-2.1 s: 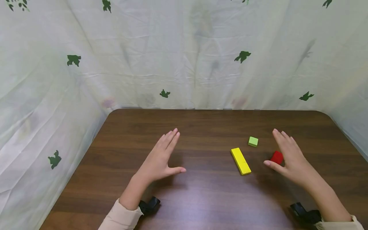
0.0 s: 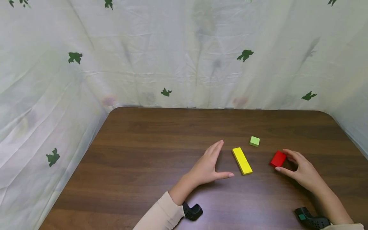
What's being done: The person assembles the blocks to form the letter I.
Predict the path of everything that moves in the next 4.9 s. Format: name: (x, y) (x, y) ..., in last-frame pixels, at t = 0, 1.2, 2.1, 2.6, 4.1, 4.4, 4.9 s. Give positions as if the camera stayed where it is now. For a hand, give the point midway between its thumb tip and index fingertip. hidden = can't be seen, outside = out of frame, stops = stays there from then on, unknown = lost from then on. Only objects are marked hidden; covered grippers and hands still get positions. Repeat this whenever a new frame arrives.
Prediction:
long yellow block: (242, 161) (242, 161) (244, 160) (242, 157) (224, 160) (221, 163) (219, 167)

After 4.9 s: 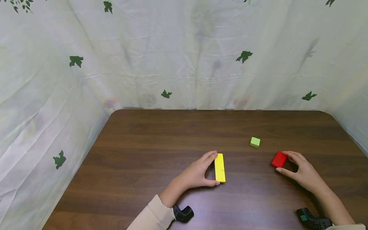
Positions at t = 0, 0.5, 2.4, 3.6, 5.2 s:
red rectangular block: (279, 160) (279, 160) (260, 161) (233, 184) (221, 200)
right hand: (274, 160) (275, 160) (255, 164) (229, 185) (216, 201)

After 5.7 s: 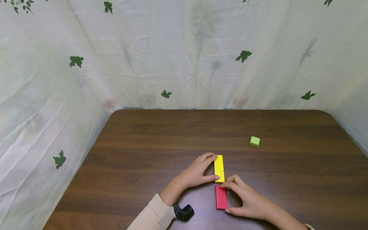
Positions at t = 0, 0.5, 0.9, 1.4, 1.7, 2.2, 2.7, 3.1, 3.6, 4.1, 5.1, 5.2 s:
right hand: (217, 198) (217, 195) (217, 195) (217, 196) (217, 196) (217, 196) (217, 196) (217, 196) (221, 185) (234, 158) (250, 138) (250, 138)

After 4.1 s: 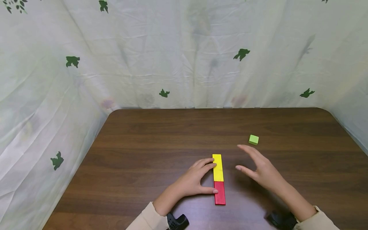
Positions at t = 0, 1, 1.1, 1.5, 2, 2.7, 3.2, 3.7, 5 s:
small light green block: (254, 140) (254, 140) (254, 140) (254, 140) (253, 140) (253, 137) (247, 134) (238, 134) (217, 140)
right hand: (232, 157) (248, 137) (249, 137) (248, 139) (250, 140) (249, 138) (244, 135) (234, 135) (213, 140)

